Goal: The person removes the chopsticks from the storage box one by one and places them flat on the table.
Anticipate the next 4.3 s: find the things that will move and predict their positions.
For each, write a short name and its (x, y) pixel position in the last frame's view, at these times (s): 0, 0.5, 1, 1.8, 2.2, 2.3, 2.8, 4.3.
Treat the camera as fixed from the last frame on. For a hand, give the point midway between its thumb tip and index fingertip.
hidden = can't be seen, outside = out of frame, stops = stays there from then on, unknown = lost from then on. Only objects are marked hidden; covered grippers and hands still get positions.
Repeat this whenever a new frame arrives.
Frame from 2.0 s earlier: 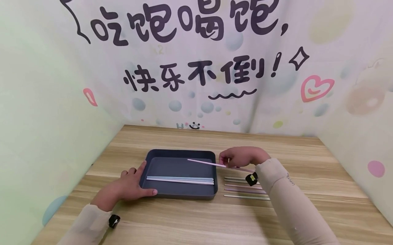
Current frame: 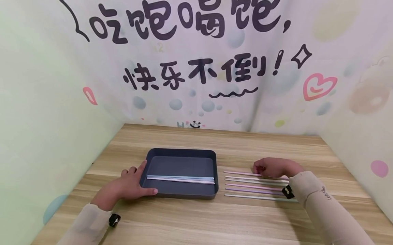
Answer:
right hand: (259, 175) (259, 175) (259, 175) (238, 165) (223, 162) (218, 162) (202, 163) (180, 176)

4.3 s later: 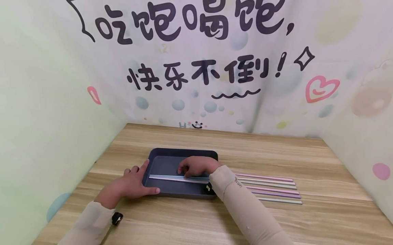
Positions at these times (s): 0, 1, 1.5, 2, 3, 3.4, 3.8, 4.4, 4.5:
light blue chopstick: (182, 177) (182, 175) (182, 175) (183, 173) (184, 165) (193, 163) (208, 163) (236, 163) (239, 164)
right hand: (182, 176) (183, 174) (184, 175) (184, 173) (187, 165) (196, 163) (210, 163) (237, 164) (241, 164)

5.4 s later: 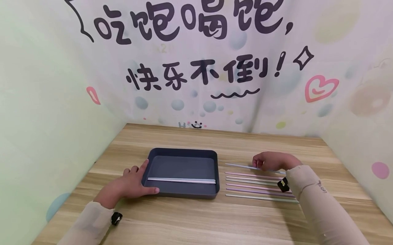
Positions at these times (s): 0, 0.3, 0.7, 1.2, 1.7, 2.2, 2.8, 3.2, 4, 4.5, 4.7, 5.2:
right hand: (259, 169) (258, 171) (258, 171) (258, 171) (258, 172) (253, 167) (234, 163) (219, 161) (191, 167) (185, 172) (184, 175) (184, 180)

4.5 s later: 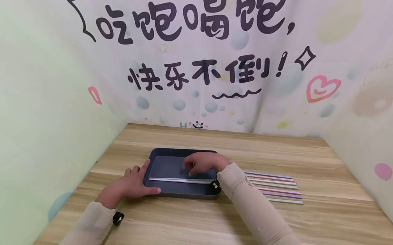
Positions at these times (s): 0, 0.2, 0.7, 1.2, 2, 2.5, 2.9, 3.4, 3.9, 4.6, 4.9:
light blue chopstick: (183, 179) (183, 179) (183, 179) (183, 179) (183, 178) (183, 177) (184, 173) (185, 166) (193, 163) (226, 163) (239, 166)
right hand: (186, 172) (186, 175) (186, 180) (186, 179) (187, 178) (188, 177) (188, 174) (190, 167) (200, 164) (231, 165) (243, 167)

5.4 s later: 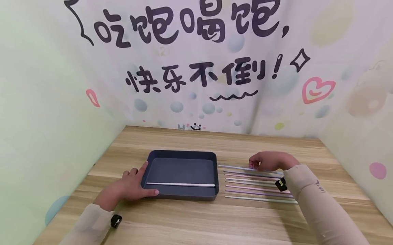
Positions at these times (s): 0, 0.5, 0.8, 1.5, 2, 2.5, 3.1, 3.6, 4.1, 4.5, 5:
right hand: (256, 170) (259, 171) (258, 170) (257, 171) (256, 169) (238, 163) (211, 163) (187, 173) (178, 181) (179, 186) (180, 183)

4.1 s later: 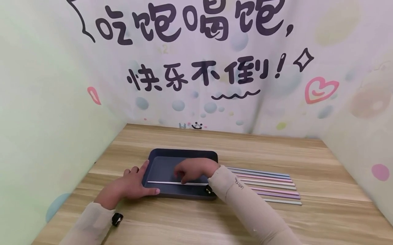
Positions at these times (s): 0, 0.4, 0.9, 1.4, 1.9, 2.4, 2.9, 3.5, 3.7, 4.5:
pinkish white chopstick: (181, 183) (181, 183) (181, 183) (179, 181) (179, 174) (197, 167) (220, 167) (250, 167) (257, 168) (256, 168)
right hand: (179, 180) (180, 185) (182, 182) (180, 180) (182, 173) (198, 167) (222, 167) (252, 167) stops

